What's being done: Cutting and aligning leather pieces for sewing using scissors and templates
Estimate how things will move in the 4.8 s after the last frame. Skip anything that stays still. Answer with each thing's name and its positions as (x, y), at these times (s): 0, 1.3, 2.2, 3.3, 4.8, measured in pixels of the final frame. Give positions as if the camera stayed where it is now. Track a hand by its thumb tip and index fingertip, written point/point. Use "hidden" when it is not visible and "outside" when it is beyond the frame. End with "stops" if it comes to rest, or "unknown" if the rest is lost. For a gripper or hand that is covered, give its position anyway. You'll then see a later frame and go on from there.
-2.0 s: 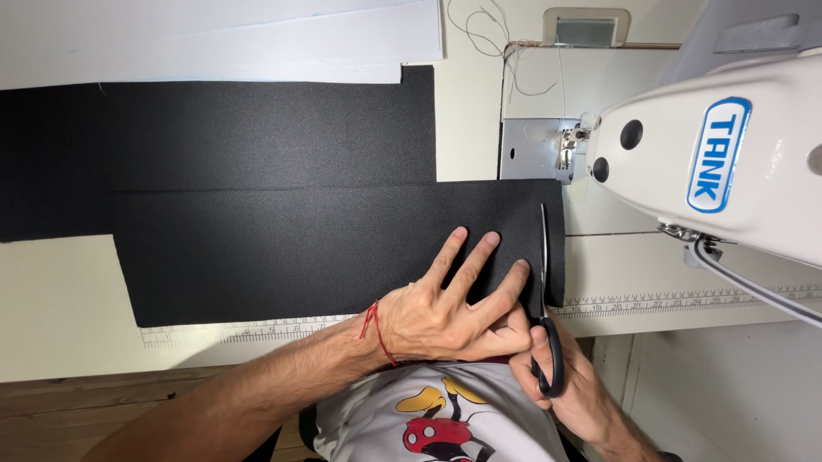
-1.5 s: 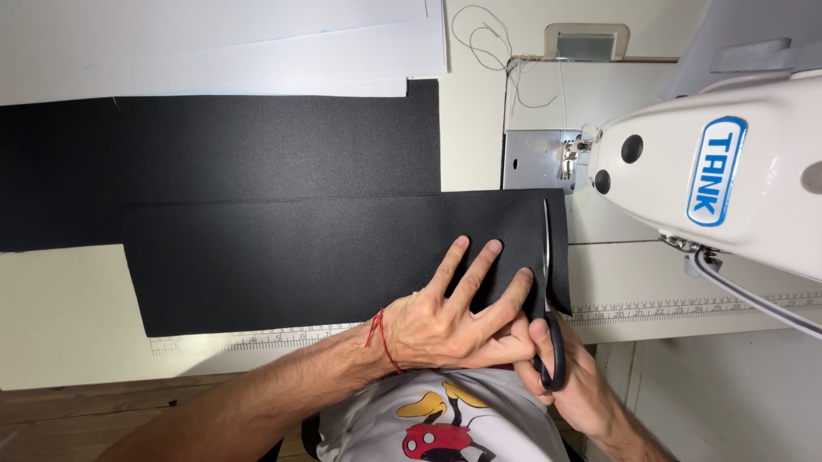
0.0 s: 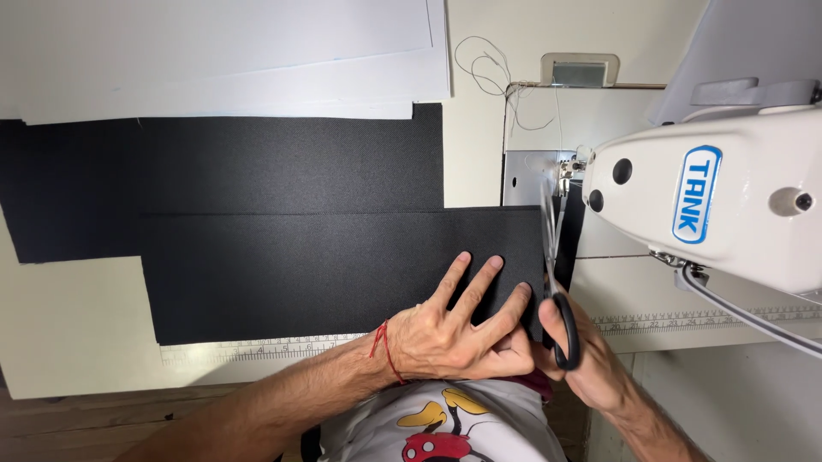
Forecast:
black-handled scissors: (555, 287) (627, 403) (535, 406) (527, 389) (534, 386)
black leather panel: (347, 273) (347, 273) (351, 281) (296, 299) (264, 278)
thin black leather strip: (570, 237) (688, 283) stops
left hand: (506, 337)/(513, 335) (521, 342)/(500, 339) (491, 294)/(479, 287) (474, 394)/(448, 373) (537, 362)/(536, 337)
right hand: (543, 306)/(523, 278) (594, 407)/(614, 374) (539, 437)/(521, 440) (519, 418)/(510, 418) (529, 413)/(504, 346)

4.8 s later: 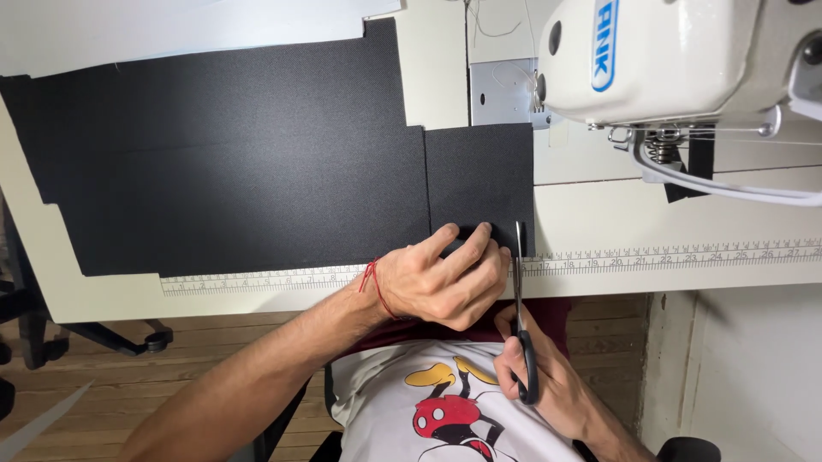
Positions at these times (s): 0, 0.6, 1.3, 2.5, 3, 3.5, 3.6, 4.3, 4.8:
black-handled scissors: (520, 318) (516, 311) (520, 297) (526, 265) (523, 257) (527, 255) (526, 254) (534, 271) (537, 294)
left hand: (498, 276)/(505, 255) (497, 284)/(499, 255) (491, 266)/(494, 259) (483, 271)/(495, 256) (471, 276)/(483, 264) (474, 271)/(485, 261) (478, 269)/(490, 257) (479, 246)/(488, 241) (485, 235)/(482, 227)
right hand: (508, 342)/(494, 282) (498, 336)/(476, 317) (498, 319)/(488, 278) (511, 284)/(488, 276) (501, 275)/(484, 249) (508, 271)/(484, 252) (508, 272)/(485, 266) (527, 286)/(502, 304) (544, 312)/(518, 333)

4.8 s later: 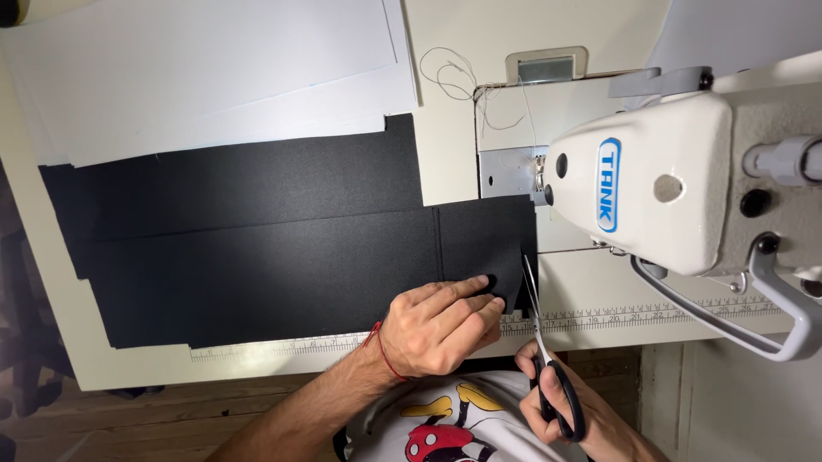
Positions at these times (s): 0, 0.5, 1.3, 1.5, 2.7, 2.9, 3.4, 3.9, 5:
black-handled scissors: (543, 352) (535, 322) (537, 286) (540, 299) (556, 386) (554, 385) (552, 392) (580, 379) (616, 347)
black leather panel: (267, 280) (267, 280) (267, 280) (267, 280) (272, 305) (260, 300) (263, 298) (263, 298) (267, 310)
black leather panel: (480, 250) (482, 251) (480, 251) (479, 249) (478, 264) (462, 242) (456, 210) (450, 230) (469, 276)
black leather panel: hidden hidden hidden hidden (573, 375) (573, 375) (573, 375) (548, 403) (508, 400)
left hand: (500, 316)/(497, 305) (500, 328)/(495, 314) (498, 329)/(493, 323) (495, 319)/(493, 316) (504, 331)/(513, 314) (490, 308)/(495, 293) (518, 308)/(537, 253) (507, 350)/(530, 265) (544, 260)/(549, 245)
right hand: (551, 372)/(526, 386) (533, 343)/(501, 357) (522, 309)/(503, 295) (529, 319)/(516, 329) (540, 391)/(555, 342) (542, 359)/(561, 350) (546, 361)/(556, 358) (523, 389)/(549, 373) (557, 340)/(602, 350)

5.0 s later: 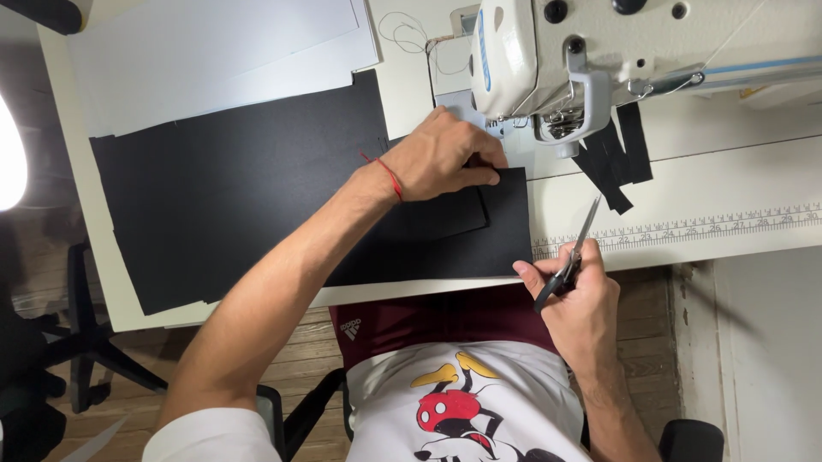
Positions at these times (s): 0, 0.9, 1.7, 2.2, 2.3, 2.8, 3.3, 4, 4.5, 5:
black-handled scissors: (573, 259) (550, 320) (504, 295) (504, 286) (503, 287) (485, 280) (487, 281) (490, 278) (490, 279) (498, 290)
black leather panel: (254, 225) (243, 228) (243, 230) (242, 214) (240, 215) (221, 201) (299, 189) (184, 158) (224, 139) (226, 144)
black leather panel: (439, 212) (418, 195) (405, 163) (405, 163) (405, 163) (405, 163) (405, 163) (261, 197) (287, 173) hidden
black leather panel: (430, 250) (416, 236) (336, 273) (212, 309) (212, 309) (212, 309) (212, 309) (212, 309) (212, 309) (234, 280)
left hand: (497, 182)/(501, 169) (469, 153)/(469, 147) (317, 280)/(303, 232) (250, 275)/(228, 224) (250, 273)/(228, 227) (181, 200)/(189, 178) (343, 252)/(310, 184) (172, 136)/(199, 114) (255, 190)/(246, 124) (215, 267)/(212, 250)
right hand: (519, 259)/(562, 265) (535, 349)/(533, 355) (484, 281)/(504, 266) (469, 280)/(507, 276) (479, 277)/(505, 269) (461, 297)/(489, 251) (462, 294)/(493, 256) (465, 293)/(495, 252) (466, 297)/(491, 250) (463, 305)/(496, 245)

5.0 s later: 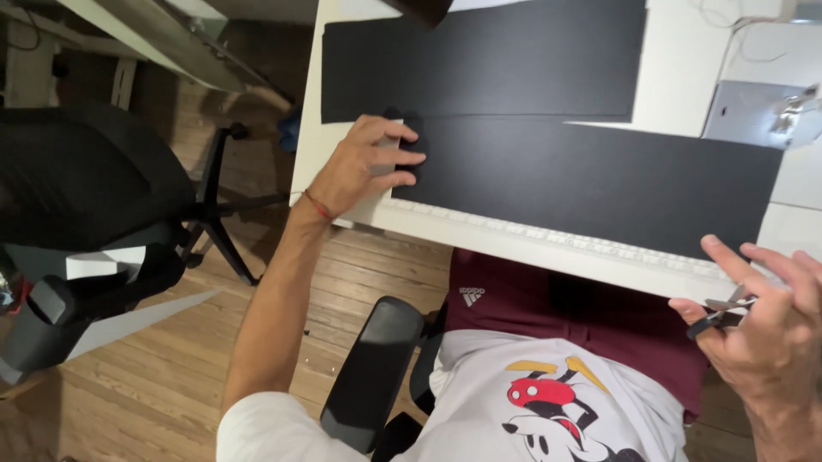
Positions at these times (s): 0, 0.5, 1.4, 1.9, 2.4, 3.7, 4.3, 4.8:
black-handled scissors: (726, 308) (727, 307) (786, 299) (772, 292) (773, 294) (719, 343) (704, 334) (706, 330)
black leather panel: (578, 180) (556, 188) (569, 173) (565, 171) (561, 171) (551, 170) stops
left hand: (414, 179)/(424, 161) (405, 175)/(414, 156) (432, 201)/(441, 172) (435, 198)/(439, 168) (433, 200)/(435, 169) (721, 245)/(695, 226) (725, 245)/(707, 220) (721, 241)/(698, 220)
right hand: (672, 308)/(739, 260) (666, 303)/(745, 294) (707, 285)/(786, 289) (693, 276)/(783, 269) (692, 281)/(784, 276) (725, 363)/(693, 376) (688, 348)/(681, 364) (687, 338)/(688, 359)

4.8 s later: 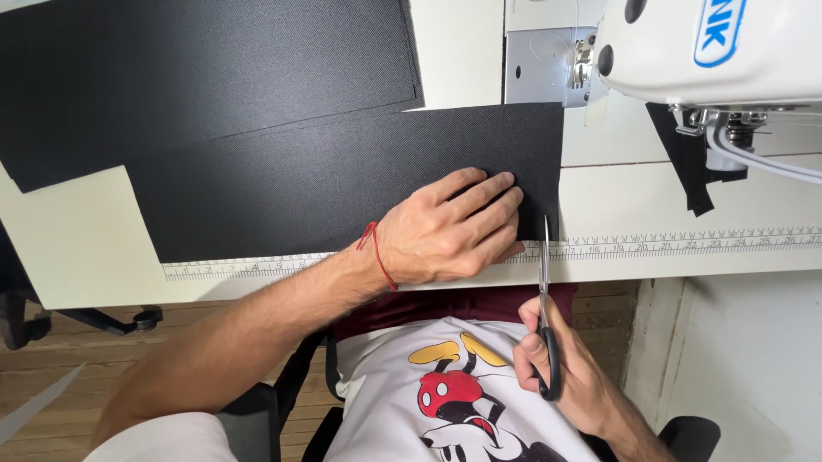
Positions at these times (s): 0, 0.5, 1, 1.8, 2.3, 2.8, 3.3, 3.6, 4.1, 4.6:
black-handled scissors: (543, 313) (545, 303) (547, 296) (551, 280) (552, 262) (553, 246) (557, 219) (556, 211) (571, 217) outside
left hand: (530, 243)/(507, 219) (513, 225)/(504, 222) (520, 227)/(517, 218) (544, 272)/(512, 235) (527, 244)/(514, 235) (517, 236)/(516, 233) (516, 234)/(517, 233) (516, 238)/(520, 233) (515, 217)/(517, 220) (601, 307)/(598, 214)
right hand: (525, 336)/(534, 342) (528, 327)/(532, 334) (535, 319)/(531, 328) (537, 302)/(511, 300) (533, 286)/(507, 256) (535, 270)/(515, 224) (543, 243)/(524, 196) (539, 232)/(522, 188) (545, 239)/(548, 245) outside

